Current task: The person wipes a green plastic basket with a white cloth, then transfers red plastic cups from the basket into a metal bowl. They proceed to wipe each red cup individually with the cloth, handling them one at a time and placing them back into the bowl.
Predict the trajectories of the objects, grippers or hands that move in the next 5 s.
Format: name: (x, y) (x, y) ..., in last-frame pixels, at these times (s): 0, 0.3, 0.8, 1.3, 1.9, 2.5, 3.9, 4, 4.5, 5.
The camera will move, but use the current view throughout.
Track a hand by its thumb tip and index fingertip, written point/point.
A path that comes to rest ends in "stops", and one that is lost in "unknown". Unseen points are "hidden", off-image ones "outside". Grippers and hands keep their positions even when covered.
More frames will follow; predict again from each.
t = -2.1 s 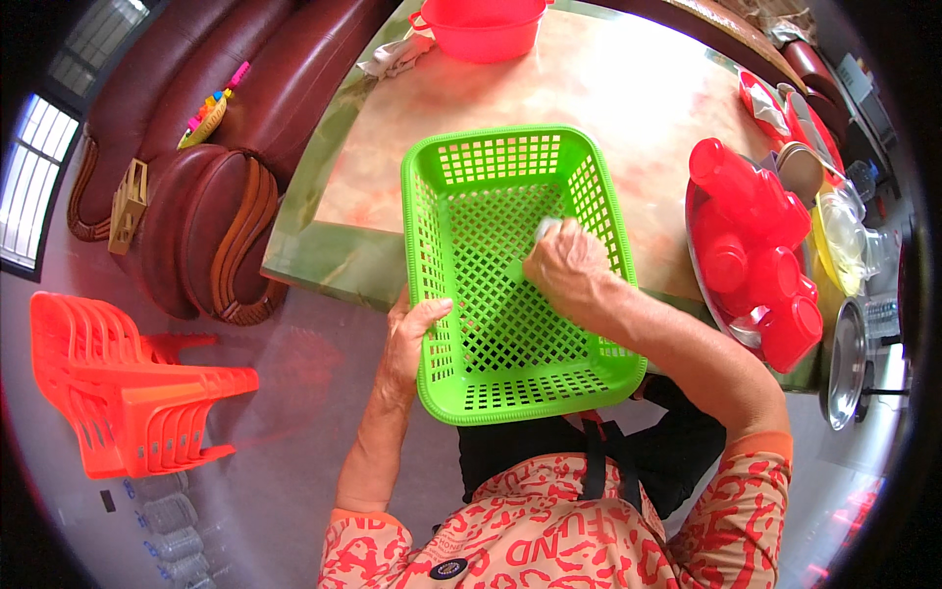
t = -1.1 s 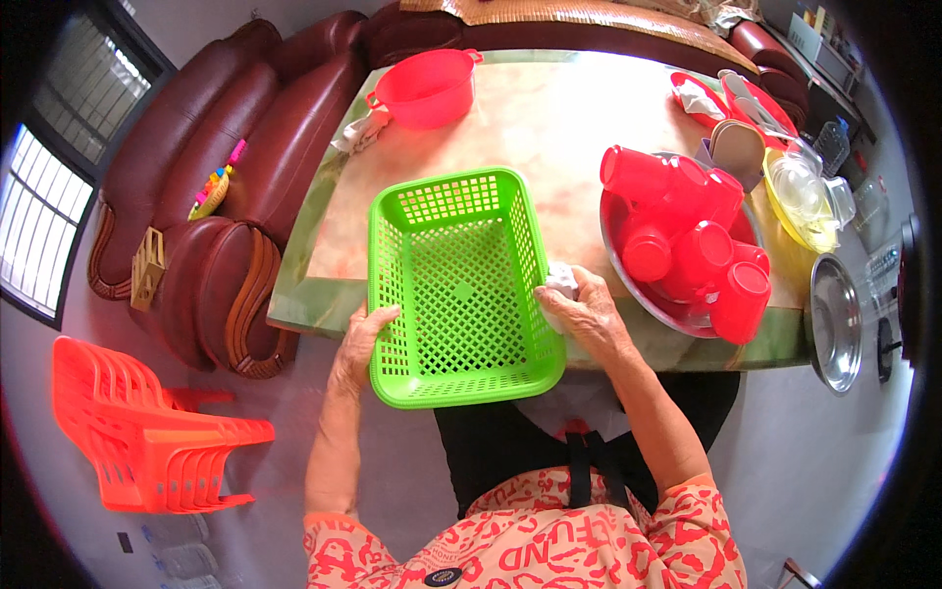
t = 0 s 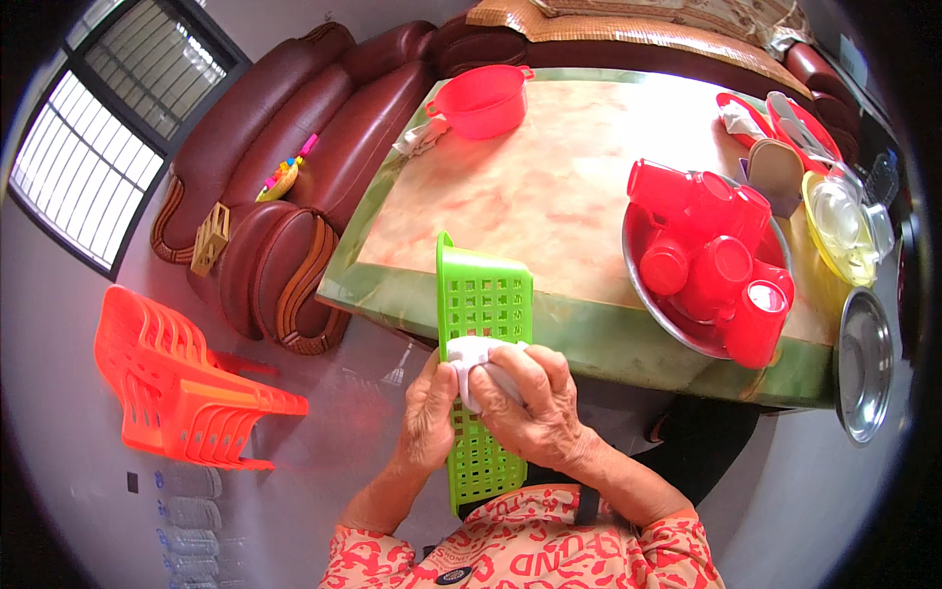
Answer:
green plastic basket: (484, 368) (472, 387) (464, 377) (468, 378) (483, 396) (501, 403) (455, 410) (450, 408) (415, 399) (418, 397)
white wiping cloth: (477, 365) (460, 314) (469, 457) (470, 426) (494, 394) (477, 461) (522, 336) (505, 344) (468, 324) (475, 429)
left hand: (448, 366)/(470, 333) (440, 391)/(457, 354) (417, 384)/(451, 355) (424, 388)/(452, 354) (447, 405)/(452, 357) (475, 452)/(472, 412) (419, 464)/(412, 431) (429, 452)/(425, 425) (337, 411)/(329, 378) (336, 386)/(345, 363)
right hand: (485, 395)/(476, 365) (478, 350)/(468, 313) (496, 477)/(469, 462) (490, 453)/(465, 433) (506, 426)/(484, 401) (511, 486)/(472, 471) (544, 365)/(532, 328) (519, 386)/(509, 350) (483, 369)/(466, 334) (498, 453)/(481, 440)

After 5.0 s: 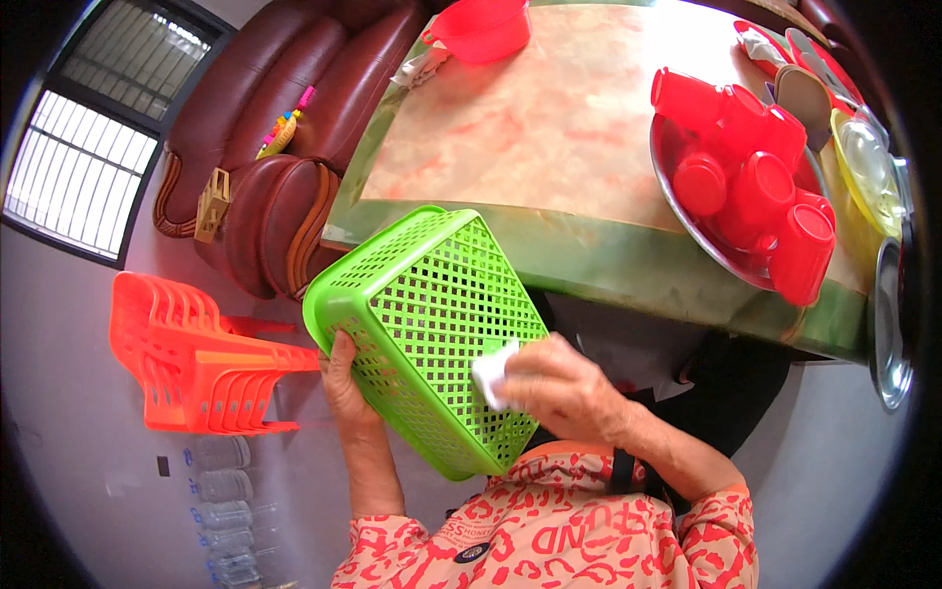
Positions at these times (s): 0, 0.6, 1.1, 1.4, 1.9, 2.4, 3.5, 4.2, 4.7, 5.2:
green plastic basket: (430, 339) (427, 344) (433, 344) (438, 341) (429, 279) (519, 212) (520, 193) (510, 187) (517, 174) (512, 171)
white wiping cloth: (495, 373) (533, 333) (441, 308) (460, 347) (544, 358) hidden (581, 344) (645, 238) (618, 263) (806, 341)
left hand: (337, 333)/(347, 307) (330, 332)/(344, 303) (350, 333)/(365, 301) (346, 324)/(359, 297) (373, 219)/(356, 191) (512, 164)/(472, 130) (438, 205)/(442, 214) (528, 261)/(536, 251) (529, 253)/(566, 267) (747, 309)/(754, 257)
right hand: (522, 400)/(502, 386) (541, 375)/(536, 337) (472, 360)/(446, 316) (481, 401)/(457, 360) (499, 405)/(544, 329) (597, 247)/(607, 241) (580, 313)/(577, 304) (613, 288)/(616, 244) (619, 295)/(618, 263) (809, 348)/(815, 333)

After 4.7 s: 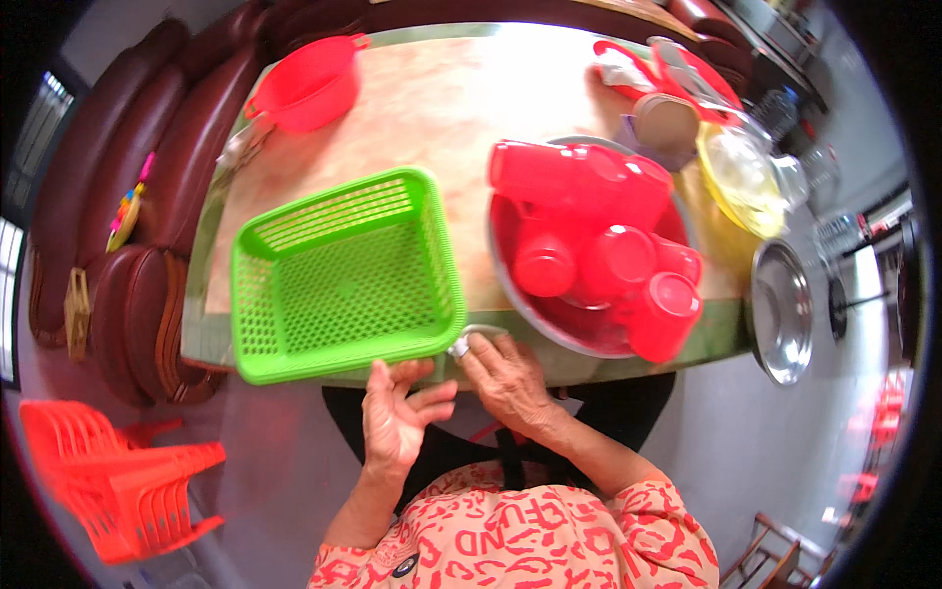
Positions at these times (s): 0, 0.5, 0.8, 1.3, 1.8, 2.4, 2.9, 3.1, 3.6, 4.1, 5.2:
white wiping cloth: (467, 345) (676, 381) (674, 338) (662, 376) (539, 373) (554, 411) (551, 441) (535, 429) (538, 449) (543, 418) (516, 423)
red plastic cup with handle: (664, 315) (664, 315) (658, 317) (585, 394) (524, 439) (529, 452) (522, 464) (524, 468) (525, 445) (517, 444) (477, 444)
left hand: (375, 363)/(415, 366) (605, 380)/(609, 334) (646, 367)/(618, 302) (571, 407)/(548, 339) (522, 455)/(503, 373) (554, 485)/(514, 396) (551, 478)/(537, 411) (551, 471)/(538, 416) (546, 459)/(528, 401) (552, 468)/(514, 392) (416, 423)/(489, 371)
right hand: (474, 375)/(466, 347) (680, 387)/(685, 369) (665, 350)/(676, 318) (649, 394)/(671, 362) (549, 387)/(539, 359) (570, 411)/(552, 398) (552, 491)/(547, 482) (546, 473)/(532, 456) (538, 487)/(540, 480) (551, 415)/(538, 402) (509, 451)/(517, 397)

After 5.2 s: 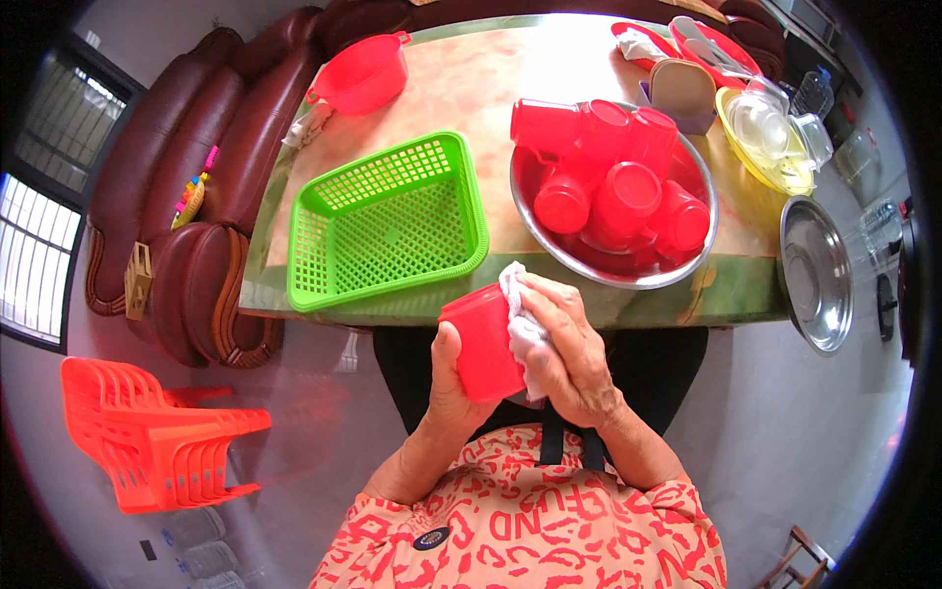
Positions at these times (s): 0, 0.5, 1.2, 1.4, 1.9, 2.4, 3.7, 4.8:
white wiping cloth: (523, 324) (522, 340) (601, 323) (527, 382) (569, 346) (537, 367) (546, 365) (532, 395)
red plastic cup with handle: (484, 343) (496, 368) (490, 329) (493, 340) (490, 348) (481, 344) (485, 343) (481, 335)
left hand: (431, 321)/(506, 289) (462, 315)/(505, 297) (469, 342)/(458, 278) (464, 333)/(483, 294) (437, 309)/(477, 297) (448, 316)/(465, 297) (488, 346)/(463, 303) (452, 331)/(452, 292)
right hand: (518, 359)/(520, 293) (529, 356)/(518, 322) (578, 340)/(597, 296) (501, 392)/(522, 347) (557, 379)/(556, 326) (522, 367)/(538, 342) (528, 338)/(521, 323) (512, 394)/(508, 360)

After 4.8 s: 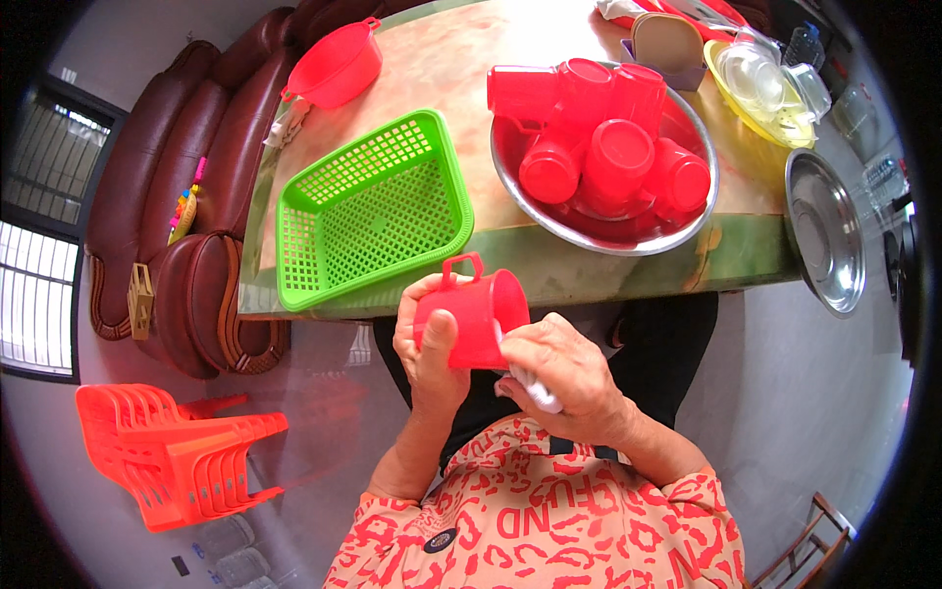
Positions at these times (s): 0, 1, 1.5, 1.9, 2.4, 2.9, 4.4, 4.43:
white wiping cloth: (530, 380) (534, 296) (606, 243) (535, 336) (535, 314) (570, 288) (528, 296) (521, 305)
red plastic cup with handle: (471, 320) (501, 319) (507, 313) (503, 307) (496, 317) (528, 333) (473, 321) (469, 321)
left hand: (438, 319)/(439, 277) (486, 329)/(434, 270) (527, 345)/(470, 303) (523, 346)/(489, 309) (522, 350)/(481, 321) (542, 383)/(500, 338) (476, 346)/(475, 301) (470, 345)/(470, 302)
right hand: (511, 380)/(500, 345) (523, 328)/(544, 292) (631, 221)/(617, 220) (523, 359)/(533, 311) (519, 347)/(529, 298) (564, 293)/(562, 268) (518, 301)/(525, 273) (510, 321)/(517, 289)

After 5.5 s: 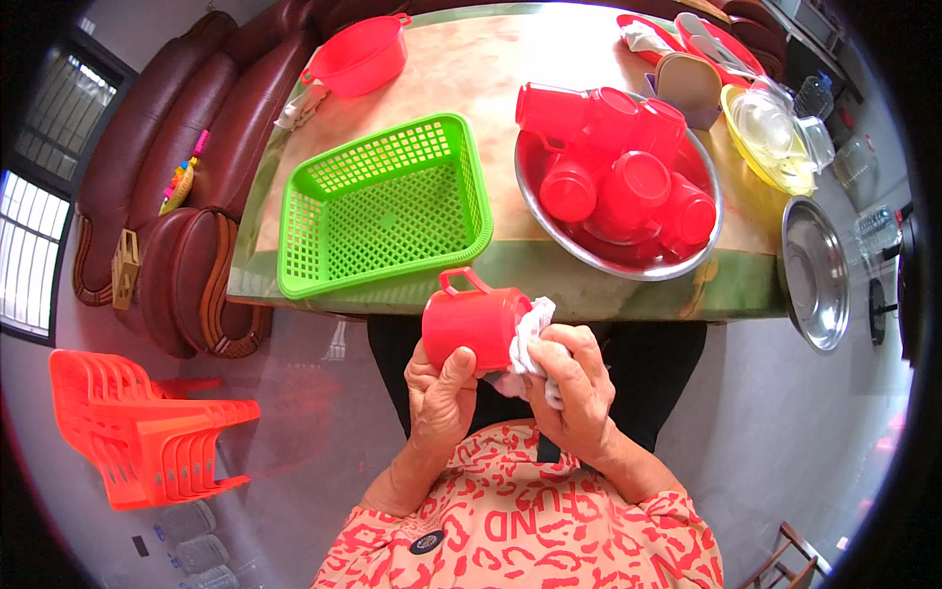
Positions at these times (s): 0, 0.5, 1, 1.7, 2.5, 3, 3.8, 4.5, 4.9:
white wiping cloth: (531, 348) (571, 348) (542, 361) (547, 363) (556, 320) (504, 337) (513, 305) (538, 310) (543, 325)
red plastic cup with handle: (473, 328) (511, 356) (513, 401) (508, 398) (486, 307) (481, 294) (482, 307) (490, 312) (490, 320)
left hand: (463, 353)/(459, 305) (506, 400)/(506, 360) (498, 426)/(511, 411) (490, 417)/(503, 391) (443, 326)/(474, 294) (455, 324)/(500, 297) (476, 337)/(498, 310) (489, 341)/(505, 310) (500, 355)/(508, 330)
right hand: (525, 368)/(533, 341) (556, 327)/(552, 307) (525, 346)/(521, 332) (527, 356)/(516, 326) (559, 308)/(551, 294) (501, 362)/(498, 330) (520, 337)/(509, 303) (542, 334)/(541, 300) (546, 344)/(543, 312)

